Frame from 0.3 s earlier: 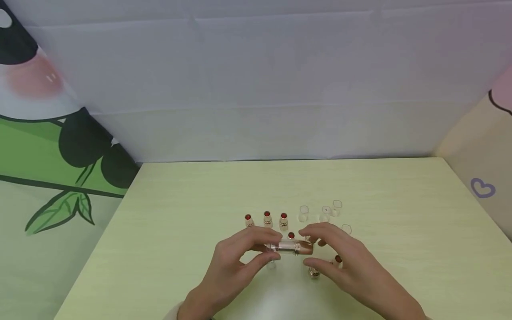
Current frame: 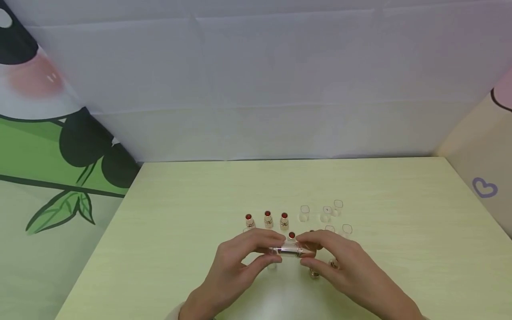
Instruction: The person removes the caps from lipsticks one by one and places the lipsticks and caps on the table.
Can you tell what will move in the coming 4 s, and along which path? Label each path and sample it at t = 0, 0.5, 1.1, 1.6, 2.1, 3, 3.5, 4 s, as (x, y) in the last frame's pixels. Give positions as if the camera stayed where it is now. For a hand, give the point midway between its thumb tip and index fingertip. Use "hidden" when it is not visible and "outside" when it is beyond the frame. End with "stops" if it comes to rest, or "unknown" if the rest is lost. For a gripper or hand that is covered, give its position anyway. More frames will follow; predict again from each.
red lipstick in gold tube: (297, 252) (297, 253) (305, 245) (307, 242) (320, 236) (355, 230) (360, 230) (358, 239)
clear plastic lipstick cap: (281, 250) (281, 252) (274, 244) (268, 239) (249, 238) (236, 257) (239, 265) (239, 267)
left hand: (274, 253) (274, 254) (265, 245) (255, 240) (249, 240) (235, 264) (232, 270) (233, 272)
right hand: (291, 253) (290, 256) (300, 251) (303, 246) (313, 238) (339, 232) (348, 231) (347, 240)

